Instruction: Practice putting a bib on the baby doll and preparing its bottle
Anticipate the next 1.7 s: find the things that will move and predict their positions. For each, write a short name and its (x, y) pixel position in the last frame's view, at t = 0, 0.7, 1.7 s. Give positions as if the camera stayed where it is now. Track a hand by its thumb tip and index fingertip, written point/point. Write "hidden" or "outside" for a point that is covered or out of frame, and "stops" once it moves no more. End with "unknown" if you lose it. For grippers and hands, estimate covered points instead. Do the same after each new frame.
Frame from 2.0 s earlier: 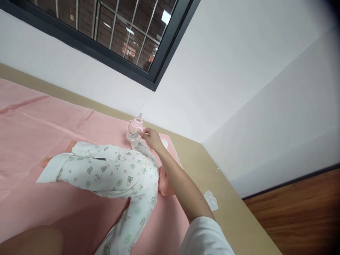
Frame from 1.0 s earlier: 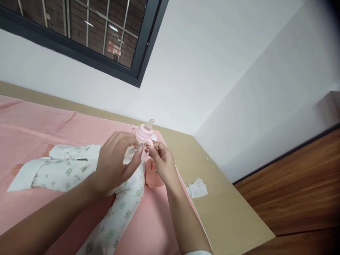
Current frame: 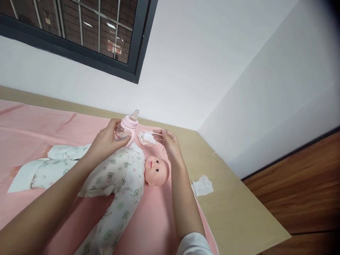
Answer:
pink baby bottle with handles: (127, 127) (124, 133) (140, 142)
clear bottle cap: hidden (169, 149) (156, 137)
left hand: (129, 136)/(123, 124) (125, 139)/(123, 128) (137, 150)/(137, 135)
right hand: (162, 129)/(156, 133) (166, 147)/(171, 144) (139, 149)/(157, 125)

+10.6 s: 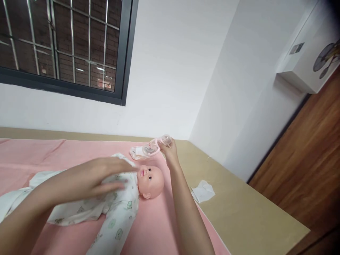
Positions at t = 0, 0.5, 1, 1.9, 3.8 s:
pink baby bottle with handles: (156, 145) (128, 155) (123, 150) (123, 151) (79, 153)
clear bottle cap: (166, 141) (139, 144) (135, 145) (136, 147) (159, 162)
left hand: (130, 188)/(136, 176) (131, 160)/(134, 144) (121, 157)/(130, 141) (120, 159)/(128, 142) (80, 154)/(74, 145)
right hand: (159, 141)/(164, 138) (128, 147)/(136, 142) (130, 148)/(135, 137) (131, 149)/(135, 138) (161, 156)/(164, 156)

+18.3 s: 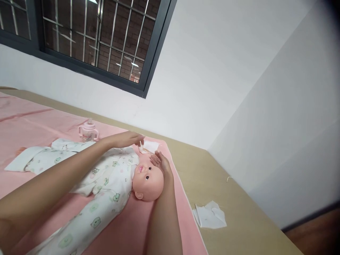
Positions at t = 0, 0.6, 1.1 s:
left hand: (146, 138)/(143, 146) (129, 130)/(132, 139) (129, 130)/(131, 136)
right hand: (159, 152)/(156, 152) (159, 150)/(155, 151) (164, 141)/(164, 142)

